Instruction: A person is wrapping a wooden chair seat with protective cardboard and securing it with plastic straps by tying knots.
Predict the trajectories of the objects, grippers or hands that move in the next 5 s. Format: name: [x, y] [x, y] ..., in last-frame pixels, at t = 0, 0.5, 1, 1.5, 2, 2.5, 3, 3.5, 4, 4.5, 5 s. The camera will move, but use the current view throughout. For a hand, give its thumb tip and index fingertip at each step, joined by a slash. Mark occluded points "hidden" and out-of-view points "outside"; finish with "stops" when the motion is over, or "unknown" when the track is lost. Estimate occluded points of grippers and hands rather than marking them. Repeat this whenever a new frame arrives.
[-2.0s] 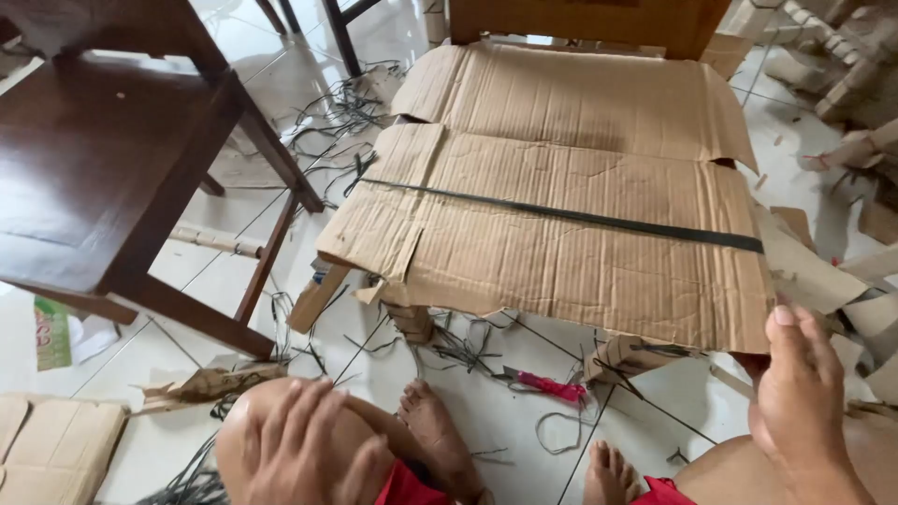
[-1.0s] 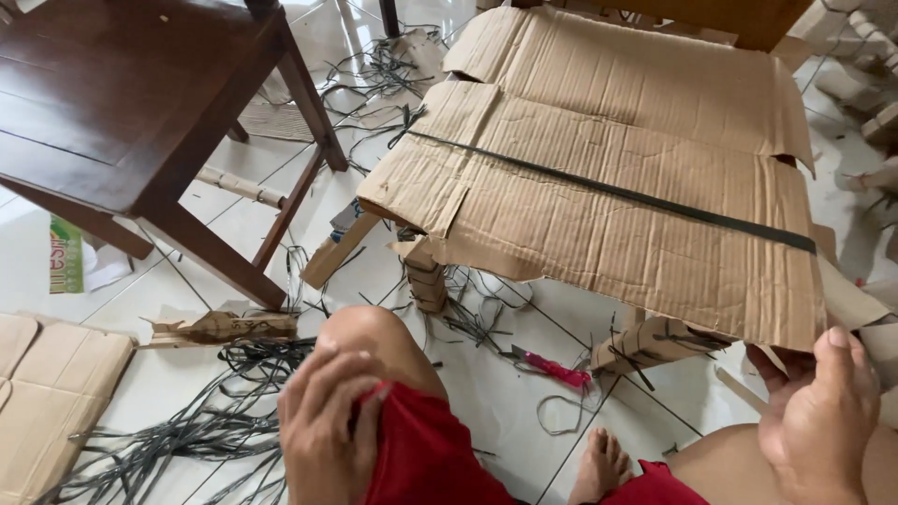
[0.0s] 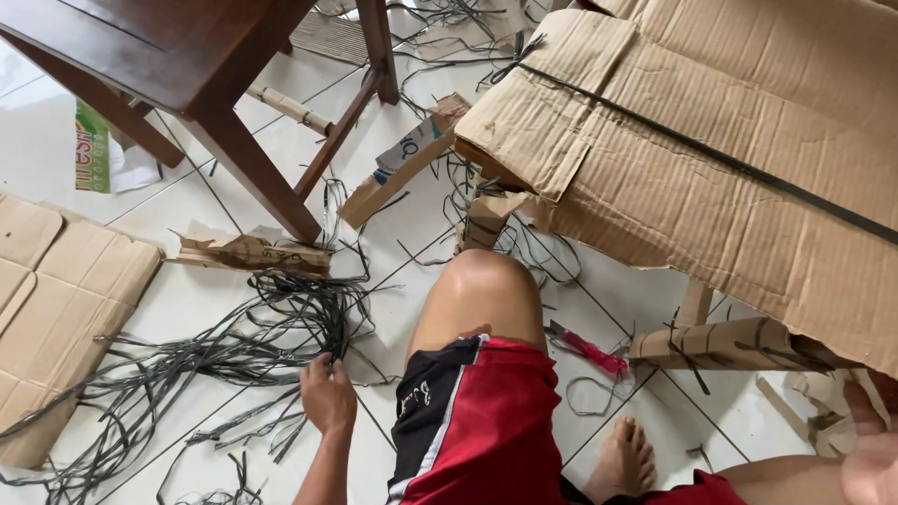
black plastic strap: hidden [362, 338] [370, 340] [597, 401] [689, 455] [800, 491] [766, 468] [745, 475] [721, 459] [701, 457] [683, 371]
left hand: [338, 363]/[329, 357] [363, 348]/[361, 348] [385, 284]/[378, 290] [571, 361]/[561, 366] [706, 408]/[684, 408] [741, 424]/[713, 420] [775, 425]/[740, 426] [714, 352]/[690, 364] [705, 312]/[672, 327] [679, 317]/[658, 318] [575, 298]/[565, 301]
right hand: outside outside [707, 415]/[697, 368] [647, 377]/[622, 398] [834, 468]/[842, 385] outside/[872, 492] [802, 463]/[827, 402] outside [882, 370]/[848, 357] [825, 377]/[817, 375] [673, 365]/[652, 345]

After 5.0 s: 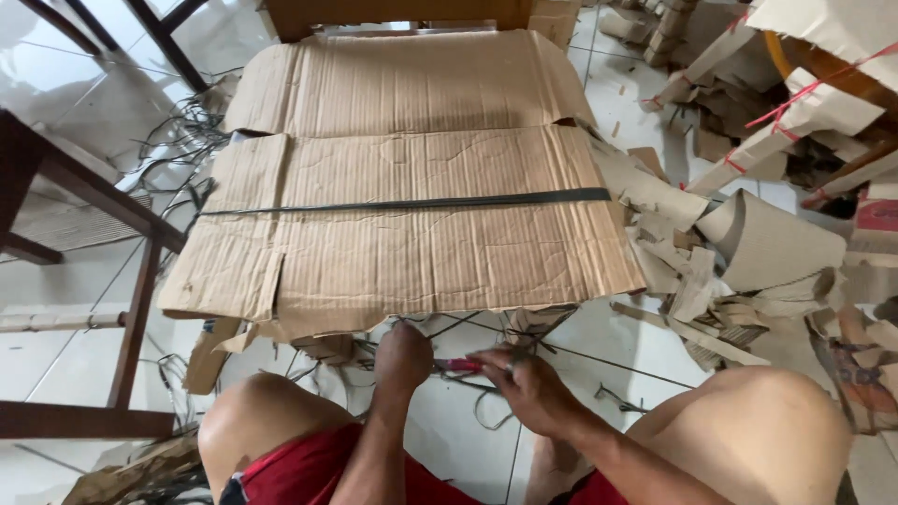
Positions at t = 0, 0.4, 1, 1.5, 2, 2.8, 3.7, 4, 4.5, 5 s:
black plastic strap: [516, 359] [477, 338] [470, 310] [481, 303] [466, 289] [499, 298] [604, 299] [690, 225] [126, 237] [440, 204]
left hand: [419, 344]/[414, 351] [344, 363]/[337, 367] [318, 319]/[287, 306] [316, 323]/[291, 299] [274, 299]/[288, 291] [288, 283]/[298, 284] [209, 279]/[224, 277] [224, 282]/[218, 274] [81, 223]/[105, 224] [106, 212]/[139, 223]
right hand: [486, 369]/[469, 360] [394, 356]/[395, 358] [401, 322]/[395, 331] [387, 315]/[393, 331] [373, 297]/[379, 313] [378, 301]/[376, 307] [630, 316]/[615, 318] [765, 206]/[743, 209] [484, 158]/[495, 191] [203, 235]/[221, 252]

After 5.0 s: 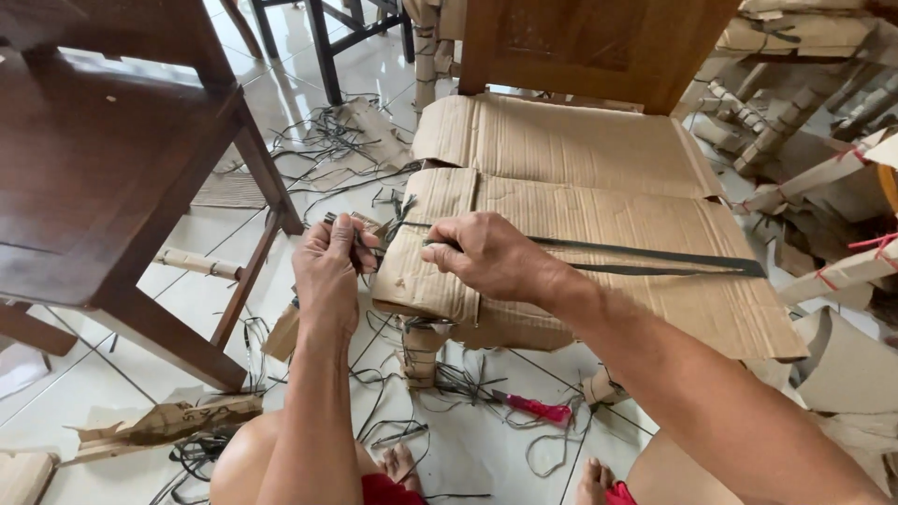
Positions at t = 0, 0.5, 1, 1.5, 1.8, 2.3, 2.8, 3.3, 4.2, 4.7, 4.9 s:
black plastic strap: [631, 269] [588, 266] [634, 233] [579, 198] [576, 193] [577, 191] [565, 188] [562, 147] [564, 138] [532, 128] [552, 129]
left hand: [340, 213]/[357, 227] [378, 220]/[381, 212] [380, 177]/[388, 187] [391, 170]/[396, 182] [390, 159]/[397, 166] [397, 159]/[401, 167] [405, 144]/[412, 153] [393, 111]/[399, 119] [403, 123]/[409, 129] [400, 96]/[405, 102] [402, 95]/[407, 101]
right hand: [432, 251]/[435, 267] [407, 238]/[389, 222] [526, 208]/[520, 206] [764, 224]/[755, 208] [759, 221]/[758, 224] [756, 207]/[737, 195] [739, 179]/[738, 190] [720, 180]/[719, 161] [738, 166]/[729, 165] [555, 125]/[551, 111] [468, 133]/[465, 118]

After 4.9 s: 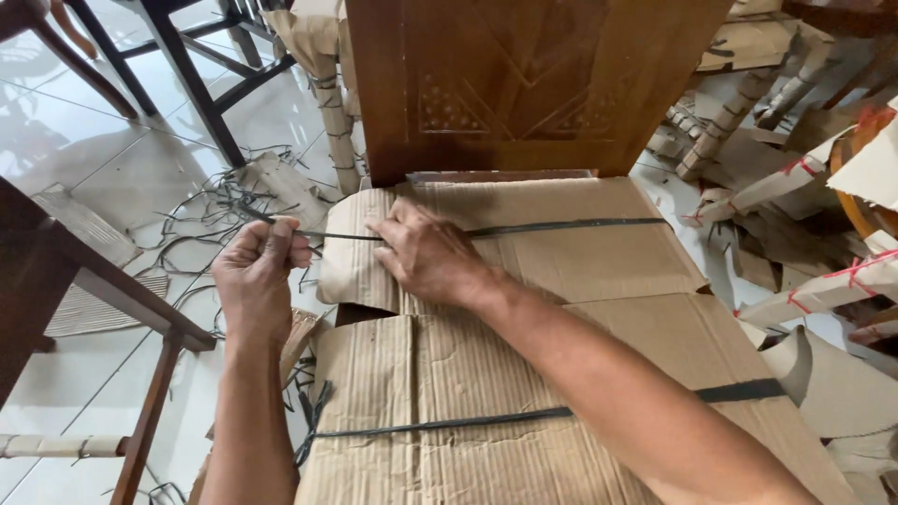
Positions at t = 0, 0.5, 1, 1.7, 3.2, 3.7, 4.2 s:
black plastic strap: [484, 231] [468, 241] [487, 245] [498, 240] [495, 227] stops
left hand: [281, 222]/[291, 225] [316, 224]/[323, 221] [354, 261]/[345, 257] [349, 265]/[336, 256] [353, 255]/[358, 289] [351, 248]/[362, 284] [337, 232]/[354, 273]
right hand: [380, 253]/[374, 229] [332, 242]/[322, 259] [356, 198]/[346, 230] [357, 194]/[352, 224] [309, 259]/[296, 255] [298, 263]/[292, 253] [350, 225]/[361, 235]

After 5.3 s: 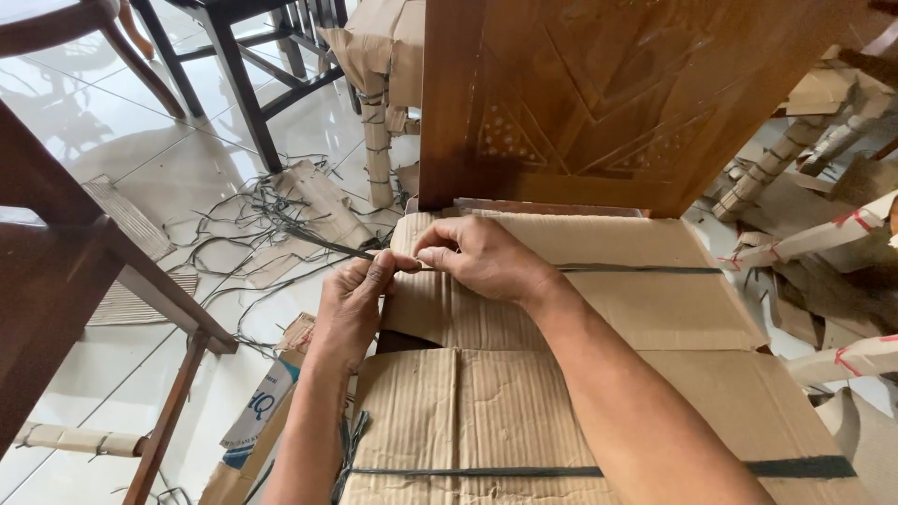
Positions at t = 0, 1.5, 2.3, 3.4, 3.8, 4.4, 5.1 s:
black plastic strap: [564, 268] [541, 268] stops
left hand: [390, 251]/[412, 267] [347, 246]/[376, 269] [400, 269]/[402, 264] [394, 258]/[395, 259] [371, 241]/[348, 226] [331, 273]/[311, 285] [334, 251]/[334, 259]
right hand: [428, 258]/[420, 264] [427, 205]/[426, 234] [389, 241]/[396, 259] [396, 250]/[393, 243] [401, 262]/[397, 262] [419, 254]/[419, 257] [426, 226]/[435, 239]

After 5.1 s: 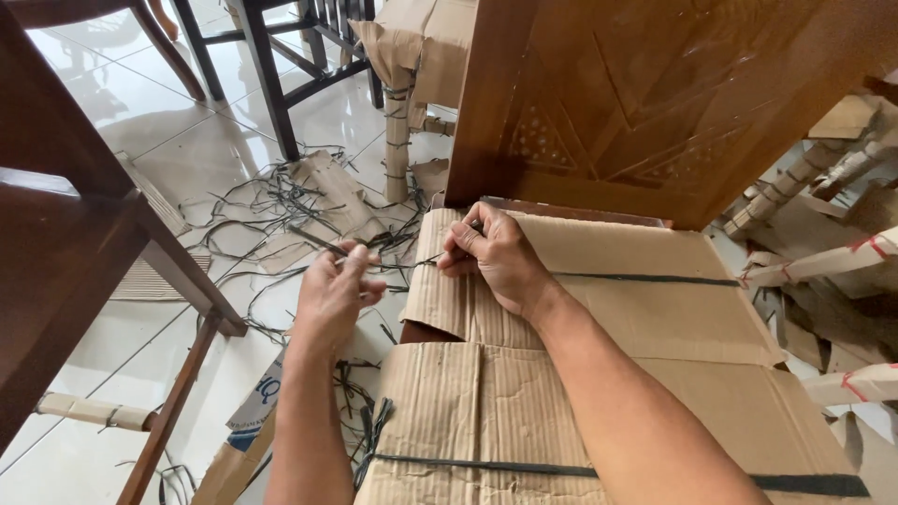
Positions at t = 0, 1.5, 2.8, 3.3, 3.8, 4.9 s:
black plastic strap: [568, 274] [561, 266] [563, 267] [561, 268] [567, 266] [599, 268]
left hand: [358, 239]/[355, 248] [412, 244]/[411, 238] [415, 263]/[396, 230] [402, 282]/[404, 252] [404, 285]/[412, 272] [347, 468]/[311, 403]
right hand: [452, 221]/[460, 235] [426, 248]/[426, 250] [415, 241]/[418, 237] [446, 218]/[445, 236] [457, 212]/[453, 233] outside/[822, 434]

